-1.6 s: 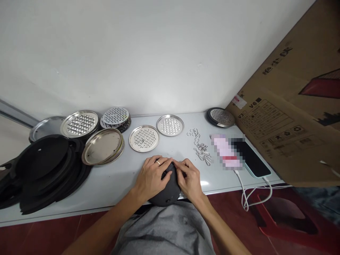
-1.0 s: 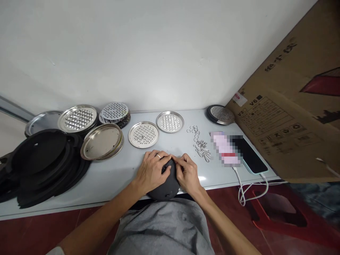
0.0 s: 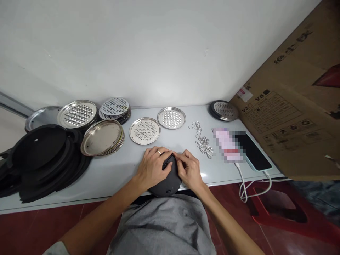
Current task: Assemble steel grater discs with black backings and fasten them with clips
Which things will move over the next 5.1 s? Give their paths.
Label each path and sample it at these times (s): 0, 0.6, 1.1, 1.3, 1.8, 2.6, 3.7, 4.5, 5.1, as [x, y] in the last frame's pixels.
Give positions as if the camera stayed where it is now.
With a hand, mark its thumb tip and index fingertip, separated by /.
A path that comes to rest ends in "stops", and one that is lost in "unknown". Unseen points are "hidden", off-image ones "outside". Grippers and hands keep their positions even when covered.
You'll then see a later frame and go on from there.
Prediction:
black-backed steel grater disc: [165, 176] [166, 176] [167, 179] [164, 178] [189, 176] [230, 103] [234, 105] stops
smartphone in a light blue case: [253, 151] [253, 151] [253, 151] [253, 151] [253, 151] hidden [258, 142] [187, 172] [186, 175]
left hand: [169, 162]/[173, 153] [170, 161]/[174, 157] [163, 157]/[166, 145] [156, 174]/[157, 151] [148, 176]/[146, 159] [155, 172]/[158, 159] [163, 179]/[165, 164] [184, 179]/[187, 163] [182, 181]/[187, 165]
right hand: [179, 158]/[170, 153] [180, 161]/[171, 156] [189, 153]/[189, 149] [185, 169]/[188, 156] [194, 179]/[193, 176] [230, 107]/[230, 108] [243, 152]/[261, 149] [196, 174]/[191, 161] [191, 185]/[187, 162]

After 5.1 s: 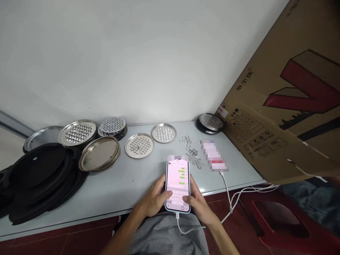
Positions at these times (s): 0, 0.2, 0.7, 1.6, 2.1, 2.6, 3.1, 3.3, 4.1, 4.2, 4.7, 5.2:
left hand: [174, 190]/[178, 175] [172, 184]/[177, 176] [172, 181]/[177, 180] [171, 182]/[178, 179] [173, 183]/[178, 177] [173, 184]/[179, 177] [173, 196]/[178, 178] [174, 196]/[179, 178] [174, 197]/[178, 178] [174, 197]/[178, 178] [173, 197]/[177, 177] [172, 190]/[178, 177]
right hand: [182, 194]/[179, 173] [181, 196]/[178, 174] [181, 197]/[178, 174] [180, 204]/[178, 174] [177, 203]/[178, 174] [179, 207]/[178, 174] [180, 197]/[179, 173] [181, 199]/[179, 173] [184, 201]/[180, 173] [184, 201]/[179, 173] [184, 201]/[179, 173] [183, 204]/[180, 173]

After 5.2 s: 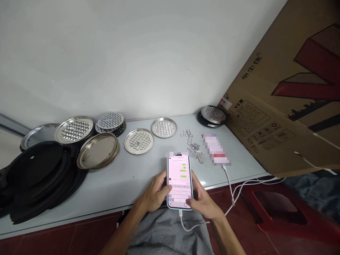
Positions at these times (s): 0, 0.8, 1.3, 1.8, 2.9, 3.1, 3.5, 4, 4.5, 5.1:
left hand: [173, 186]/[179, 172] [176, 196]/[179, 175] [178, 197]/[179, 176] [175, 191]/[180, 173] [174, 197]/[179, 173] [174, 196]/[178, 172] [175, 197]/[179, 174] [173, 188]/[178, 173] stops
right hand: [185, 200]/[181, 168] [184, 191]/[180, 168] [184, 189]/[180, 168] [184, 191]/[181, 168] [184, 192]/[180, 169] [183, 189]/[180, 169] [184, 188]/[181, 169] [185, 195]/[181, 169] [188, 197]/[181, 168] [188, 199]/[182, 168]

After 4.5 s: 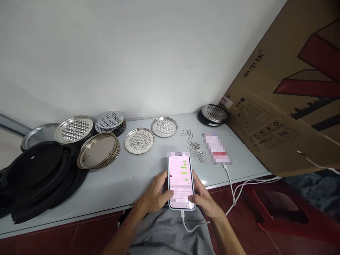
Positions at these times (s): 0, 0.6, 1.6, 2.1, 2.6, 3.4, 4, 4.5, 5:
smartphone in a light blue case: [181, 181] [181, 181] [181, 181] [181, 181] [186, 178] [222, 164] [247, 154] stops
left hand: [174, 190]/[180, 172] [174, 189]/[179, 174] [173, 188]/[178, 171] [175, 189]/[179, 170] [178, 196]/[181, 172] [177, 199]/[183, 180] [144, 168]/[144, 153] [109, 161]/[110, 150] [100, 164]/[103, 164]
right hand: [188, 197]/[182, 168] [189, 198]/[182, 168] [186, 200]/[181, 168] [186, 196]/[181, 169] [178, 189]/[189, 166] unknown

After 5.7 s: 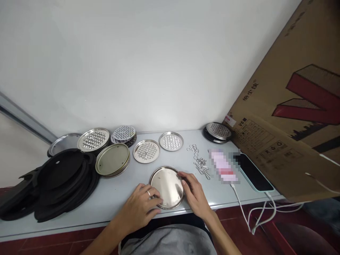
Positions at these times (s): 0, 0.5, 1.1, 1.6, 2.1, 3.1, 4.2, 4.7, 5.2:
flat perforated steel insert: [123, 133] [123, 133] [124, 132] [125, 132] [128, 123] [166, 186] [166, 187] [168, 187] [168, 190]
rimmed steel grater disc: [147, 151] [147, 151] [147, 151] [147, 151] [147, 151] [147, 151] [147, 151] [147, 151] [175, 165]
left hand: [158, 206]/[162, 204] [123, 139]/[123, 132] [119, 133]/[119, 133] [123, 137]/[122, 133] [119, 127]/[122, 122] [158, 200]/[161, 186] [154, 191]/[158, 181] [145, 162]/[147, 164] [152, 170]/[153, 173]
right hand: [183, 180]/[178, 175] [181, 184]/[176, 181] [188, 182]/[179, 178] [192, 183]/[183, 176] [193, 182]/[184, 175] [178, 189]/[174, 184] [175, 192]/[173, 185] [181, 188]/[179, 181] [194, 178]/[197, 166]

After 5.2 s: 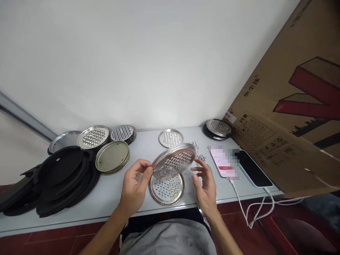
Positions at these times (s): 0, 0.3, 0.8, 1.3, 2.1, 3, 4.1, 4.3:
rimmed steel grater disc: [173, 161] [170, 180] [167, 183] [169, 184] [167, 200] [172, 195] stops
round black backing: [61, 166] [61, 166] [61, 166] [61, 166] [61, 166] [61, 166] [51, 157] [50, 156]
left hand: [151, 166]/[152, 170] [153, 175]/[152, 177] [153, 179]/[150, 179] [155, 178]/[153, 176] [159, 177]/[162, 179] [164, 200]/[163, 191] unknown
right hand: [193, 174]/[196, 162] [186, 178]/[183, 175] [180, 181]/[179, 178] [180, 179]/[182, 179] [179, 190]/[174, 188] [183, 188]/[183, 182] [179, 191]/[179, 184] [181, 192]/[180, 184]

